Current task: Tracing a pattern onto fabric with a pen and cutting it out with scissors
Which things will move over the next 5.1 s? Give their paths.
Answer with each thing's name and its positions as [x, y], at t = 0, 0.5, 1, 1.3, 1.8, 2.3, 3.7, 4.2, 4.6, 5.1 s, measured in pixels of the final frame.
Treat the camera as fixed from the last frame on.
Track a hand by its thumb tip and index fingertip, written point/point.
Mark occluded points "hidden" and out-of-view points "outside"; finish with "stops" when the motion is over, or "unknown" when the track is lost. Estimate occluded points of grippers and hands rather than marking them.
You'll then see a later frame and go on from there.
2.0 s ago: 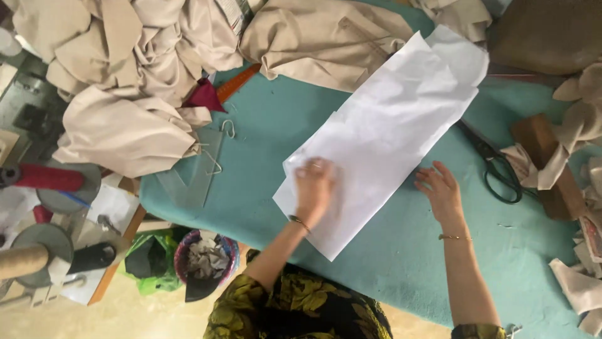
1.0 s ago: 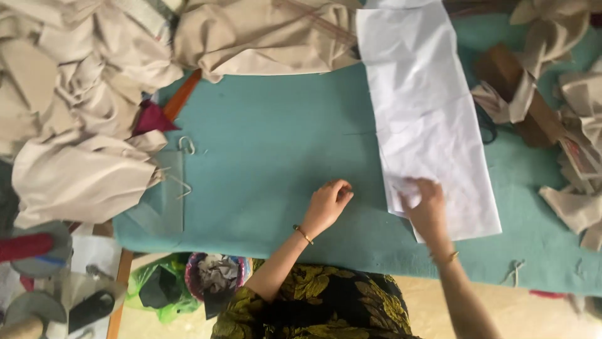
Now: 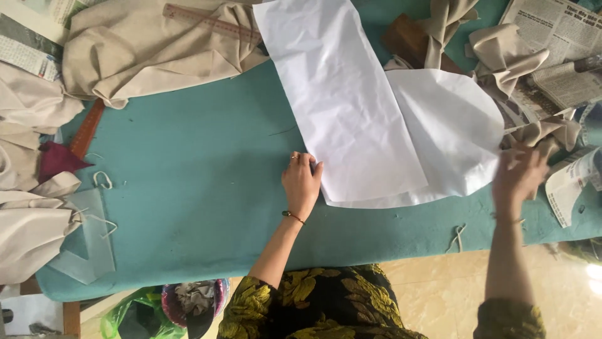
white fabric piece: [367, 118] [367, 117] [368, 123] [364, 125] [368, 122] [367, 120] [347, 111] [348, 113] stops
left hand: [320, 163]/[312, 165] [320, 163]/[315, 167] [327, 198]/[320, 180] [318, 207]/[316, 187] [315, 179]/[309, 183] [317, 177]/[308, 182] [316, 143]/[309, 151] [310, 123]/[303, 127] stops
right hand: [503, 152]/[504, 146] [420, 171]/[428, 160] [417, 179]/[419, 177] [411, 186]/[415, 185] [484, 165]/[494, 162] [493, 144]/[492, 150] [323, 163]/[321, 144] [360, 155]/[364, 140] [367, 157]/[371, 139] [366, 156]/[371, 138]

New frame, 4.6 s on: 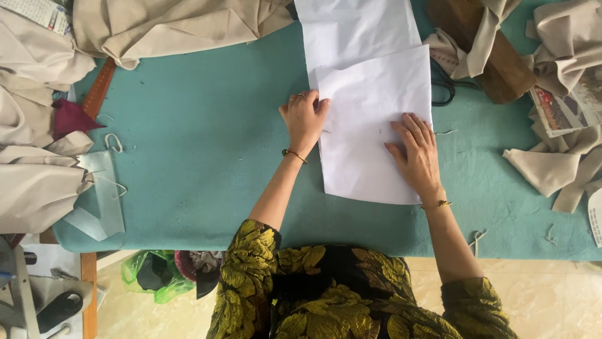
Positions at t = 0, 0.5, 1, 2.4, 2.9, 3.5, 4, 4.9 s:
white fabric piece: [369, 94] [366, 93] [368, 85] [361, 80] [366, 68] [368, 74] [368, 68] [375, 71]
left hand: [327, 101]/[318, 103] [328, 100]/[318, 102] [328, 99]/[319, 99] [422, 206]/[433, 197] [430, 196]/[427, 191] [400, 76]/[399, 50] [404, 63]/[395, 58] [405, 65]/[401, 52]
right hand: [385, 144]/[393, 124] [384, 143]/[393, 123] [402, 142]/[407, 122] [429, 213]/[433, 207] [430, 206]/[437, 204] [430, 199]/[436, 202] [427, 202]/[430, 206] [430, 207]/[432, 209]

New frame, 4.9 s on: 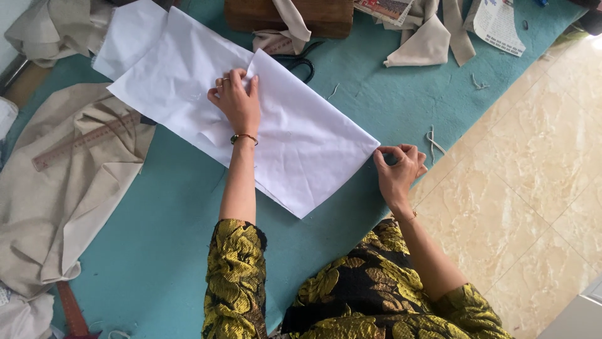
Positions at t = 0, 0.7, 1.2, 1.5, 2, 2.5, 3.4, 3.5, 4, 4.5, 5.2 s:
white fabric piece: [240, 105] [234, 119] [253, 123] [253, 123] [250, 117] [255, 113] [253, 120] stops
left hand: [257, 79]/[244, 75] [370, 188]/[362, 179] [295, 200]/[291, 193] [292, 207]/[290, 203] [234, 159]/[217, 164] [237, 150]/[231, 156] [210, 146]/[194, 148] [213, 142]/[208, 151] [215, 134]/[217, 140] [212, 148]/[200, 146] [322, 135]/[305, 113]
right hand: [376, 152]/[379, 152] [361, 164]/[353, 143] [358, 169]/[354, 137] [361, 168]/[356, 136] stops

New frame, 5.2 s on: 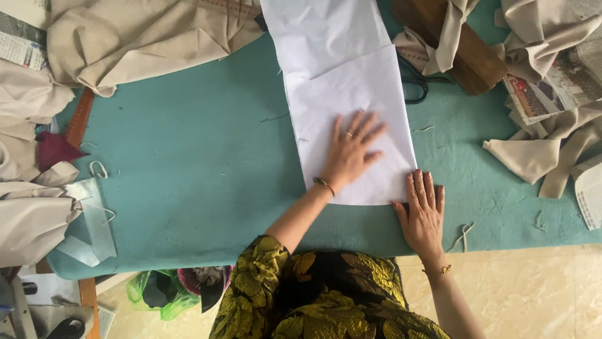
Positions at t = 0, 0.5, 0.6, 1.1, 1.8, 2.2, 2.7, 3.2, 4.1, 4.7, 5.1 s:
white fabric piece: [340, 89] [338, 89] [334, 85] [336, 88] [340, 90] [345, 94] [347, 93] [356, 116] stops
left hand: [383, 151]/[386, 122] [366, 138]/[365, 108] [377, 161]/[378, 131] [390, 195]/[401, 176] [372, 190]/[378, 175] [310, 182]/[320, 165] [306, 180]/[314, 159] [297, 192]/[283, 172] [252, 302]/[242, 278] outside [216, 323]/[215, 310]
right hand: [392, 204]/[409, 176] [414, 214]/[437, 189] [420, 218]/[444, 195] [415, 212]/[432, 196] [417, 201]/[426, 197] [419, 202]/[422, 196] [426, 213]/[432, 197] [469, 224]/[465, 220] [295, 282]/[287, 273] [301, 222]/[305, 217] [287, 254]/[286, 260]

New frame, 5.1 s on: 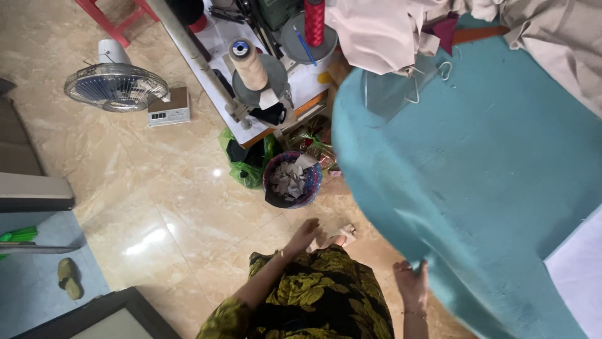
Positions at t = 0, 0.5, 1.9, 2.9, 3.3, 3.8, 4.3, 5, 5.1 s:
teal table cover cloth: [489, 169] [496, 177] [497, 222] stops
wooden drawer: hidden hidden [391, 196] [376, 222] [378, 226] [375, 230] [379, 234] [384, 236] [384, 236]
curved cardboard pattern strip: hidden hidden hidden [440, 320] [440, 320] [438, 317] [436, 316] outside outside
left hand: [323, 228]/[320, 219] [353, 176]/[343, 176] [314, 187]/[320, 184] [299, 197]/[303, 185] [305, 202]/[309, 184] [317, 212]/[322, 196] [358, 249]/[368, 240] [395, 278]/[401, 274] [401, 282]/[405, 276]
right hand: [425, 257]/[420, 259] [491, 282]/[470, 288] [381, 209]/[384, 203] [319, 250]/[324, 245] [311, 255]/[326, 241] [427, 331]/[436, 330] outside outside outside

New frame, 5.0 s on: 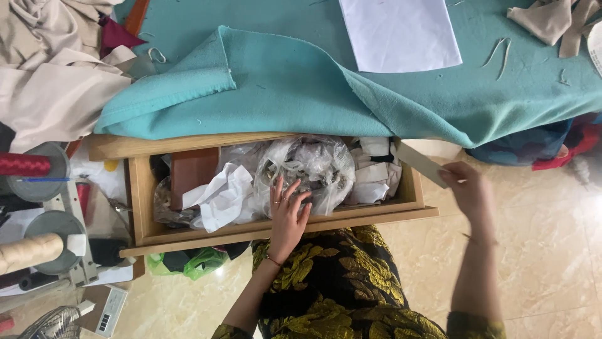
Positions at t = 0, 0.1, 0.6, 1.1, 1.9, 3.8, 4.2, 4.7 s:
teal table cover cloth: [329, 80] [329, 80] [329, 80] [329, 80] [329, 80] [303, 45] [308, 53] [304, 57]
wooden drawer: [277, 190] [277, 190] [277, 190] [277, 190] [277, 190] [271, 190] [272, 178] [274, 157]
curved cardboard pattern strip: [421, 164] [435, 165] [353, 169] [297, 159] [344, 184] [374, 167] [374, 167] hidden
cardboard pattern strip: hidden hidden hidden hidden [436, 156] [393, 123] [404, 123] [412, 144]
left hand: [310, 203]/[311, 195] [315, 201]/[314, 193] [352, 169]/[356, 167] [304, 166]/[305, 168] [343, 189]/[338, 190] [263, 237]/[267, 233] [256, 221]/[261, 213] [257, 169]/[255, 160]
right hand: [439, 175]/[439, 172] [456, 179]/[454, 178] [391, 197]/[389, 190] [377, 173]/[383, 157] [447, 183]/[452, 187] [349, 98]/[360, 75] [370, 106]/[375, 107] [392, 133]/[393, 124]

